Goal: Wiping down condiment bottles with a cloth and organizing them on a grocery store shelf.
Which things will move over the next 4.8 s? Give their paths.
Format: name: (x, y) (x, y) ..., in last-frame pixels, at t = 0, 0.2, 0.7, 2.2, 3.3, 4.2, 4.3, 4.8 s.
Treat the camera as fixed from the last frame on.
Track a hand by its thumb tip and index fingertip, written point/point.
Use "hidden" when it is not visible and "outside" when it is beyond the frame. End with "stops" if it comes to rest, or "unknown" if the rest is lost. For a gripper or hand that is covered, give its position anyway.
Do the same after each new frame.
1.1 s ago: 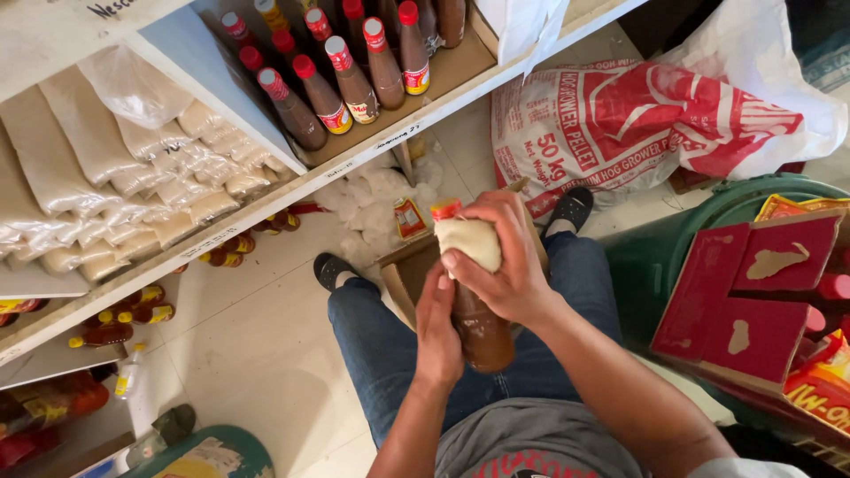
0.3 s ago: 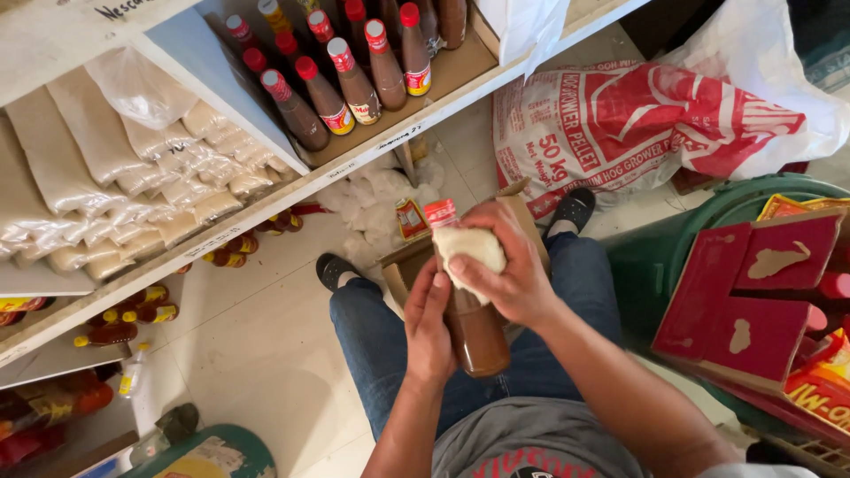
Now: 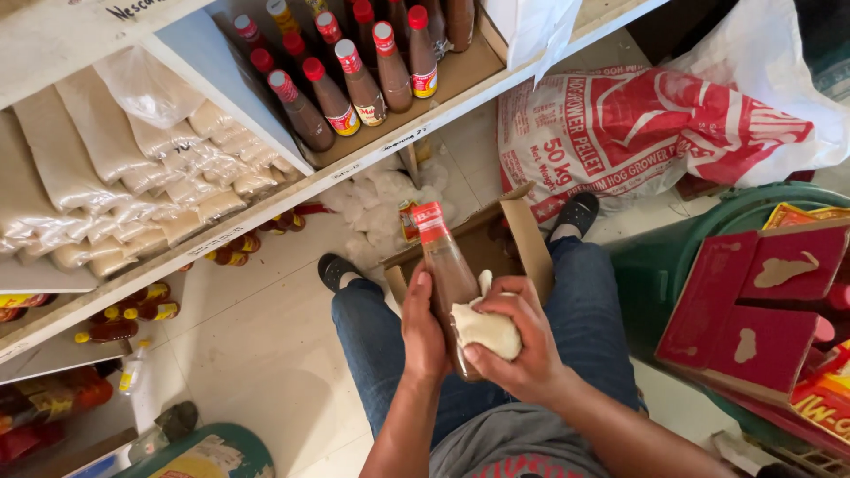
brown sauce bottle with yellow cap: (453, 285) (477, 312) (439, 292) (469, 296) (445, 172) (461, 23) (452, 19) (442, 30)
white wiping cloth: (486, 329) (487, 270) (469, 297) (483, 271) (503, 207) (484, 91) (475, 83) (465, 89)
flat cardboard sheet: hidden hidden hidden hidden hidden (230, 351) (243, 345) (252, 326)
left hand: (418, 275)/(440, 251) (445, 284)/(464, 256) (425, 267)/(429, 246) (471, 285)/(456, 257) (442, 183)/(438, 170) (430, 295)/(415, 279) (401, 328)/(378, 306) (317, 368)/(313, 355)
right hand: (463, 344)/(475, 304) (462, 287)/(482, 240) (452, 310)/(457, 274) (502, 287)/(447, 243) (480, 226)/(475, 200) (459, 75)/(469, 34) (452, 68)/(462, 20) (442, 67)/(456, 35)

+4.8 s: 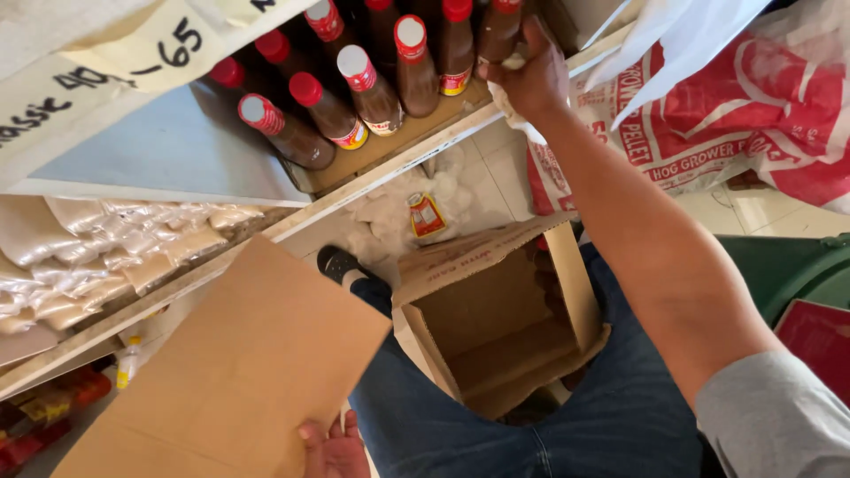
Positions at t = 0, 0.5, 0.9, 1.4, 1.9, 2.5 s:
white wiping cloth: (513, 104) (547, 145) (540, 327) (536, 294) (541, 289) (592, 399)
flat cardboard sheet: (232, 378) (262, 391) (383, 395) (318, 354) (320, 337) (322, 335)
brown sauce bottle with red cap: (543, 255) (543, 255) (540, 253) (537, 251) (534, 250) (536, 346)
left hand: (308, 432)/(304, 409) (347, 433)/(328, 410) (364, 465)/(359, 426) (283, 431)/(288, 425) (290, 390)/(297, 377) (279, 365)/(289, 360)
right hand: (485, 70)/(511, 27) (529, 123)/(546, 101) (511, 294)/(526, 248) (529, 262)/(533, 236) (531, 254)/(531, 244) (565, 362)/(559, 335)

